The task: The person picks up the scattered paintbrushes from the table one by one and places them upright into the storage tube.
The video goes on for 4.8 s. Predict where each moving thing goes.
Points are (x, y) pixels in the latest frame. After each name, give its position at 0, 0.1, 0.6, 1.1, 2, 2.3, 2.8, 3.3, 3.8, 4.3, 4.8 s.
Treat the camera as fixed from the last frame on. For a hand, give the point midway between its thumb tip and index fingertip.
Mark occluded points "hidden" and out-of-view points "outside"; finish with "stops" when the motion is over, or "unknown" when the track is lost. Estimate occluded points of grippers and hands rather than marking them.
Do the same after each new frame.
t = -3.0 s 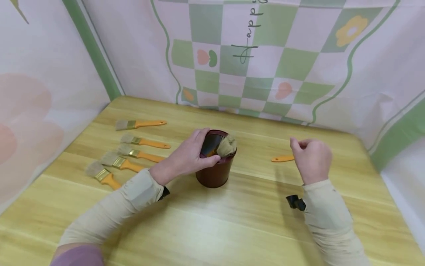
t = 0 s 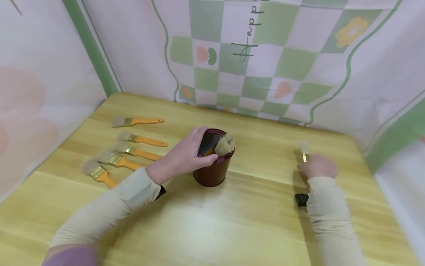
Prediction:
orange-handled paintbrush: (305, 158) (306, 158) (290, 144) (305, 124) (251, 125) (245, 121) (229, 120) (220, 126) (218, 124) (211, 139) (210, 142)
right hand: (314, 169) (312, 168) (298, 152) (309, 131) (258, 128) (251, 125) (238, 128) (231, 134) (230, 132) (225, 128) (231, 128)

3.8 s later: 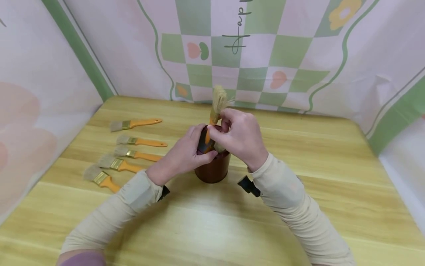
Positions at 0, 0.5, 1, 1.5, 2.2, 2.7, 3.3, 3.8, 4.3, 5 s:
orange-handled paintbrush: (214, 120) (208, 135) stops
right hand: (226, 128) (221, 124) (227, 123) (235, 125) (248, 128) (257, 131) (262, 137) (256, 141) (226, 144) (215, 144)

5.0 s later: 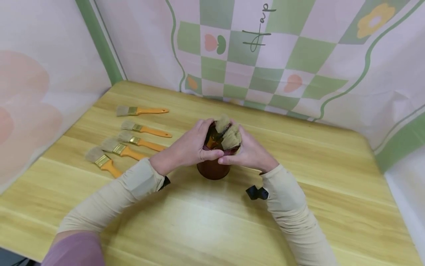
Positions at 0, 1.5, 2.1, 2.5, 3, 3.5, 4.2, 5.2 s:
orange-handled paintbrush: (106, 164) (106, 164) (112, 169) (113, 170) (110, 172) (105, 175) (101, 171) (113, 134)

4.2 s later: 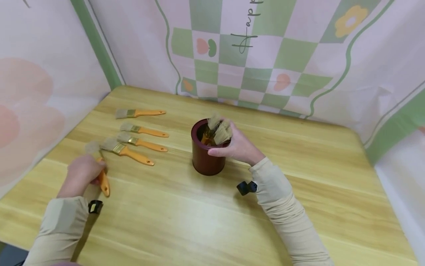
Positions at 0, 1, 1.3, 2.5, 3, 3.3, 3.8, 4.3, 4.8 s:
orange-handled paintbrush: (100, 168) (111, 133) (118, 130) (112, 133) (137, 128) (156, 123) (168, 123) (171, 113) (187, 112)
left hand: (112, 171) (123, 140) (129, 137) (121, 140) (145, 133) (164, 131) (177, 131) (183, 123) (198, 117)

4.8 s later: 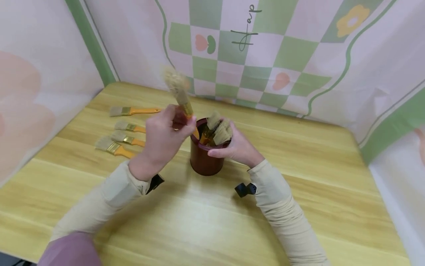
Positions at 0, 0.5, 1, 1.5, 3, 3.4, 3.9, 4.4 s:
orange-handled paintbrush: (187, 111) (208, 117) (211, 132) stops
orange-handled paintbrush: (121, 151) (121, 151) (121, 151) (121, 151) (121, 151) (121, 151) (121, 151) (130, 153)
left hand: (199, 117) (217, 126) (213, 128) (206, 128) (169, 145) (153, 150) (141, 158) (136, 161)

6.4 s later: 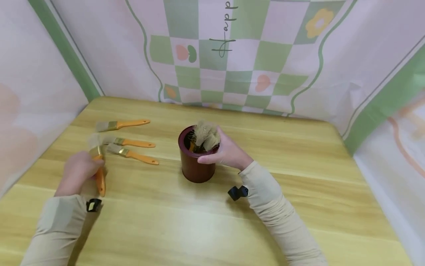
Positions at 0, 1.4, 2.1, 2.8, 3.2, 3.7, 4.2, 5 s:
orange-handled paintbrush: hidden (162, 114) (171, 108) (191, 116) (194, 124) (191, 135) stops

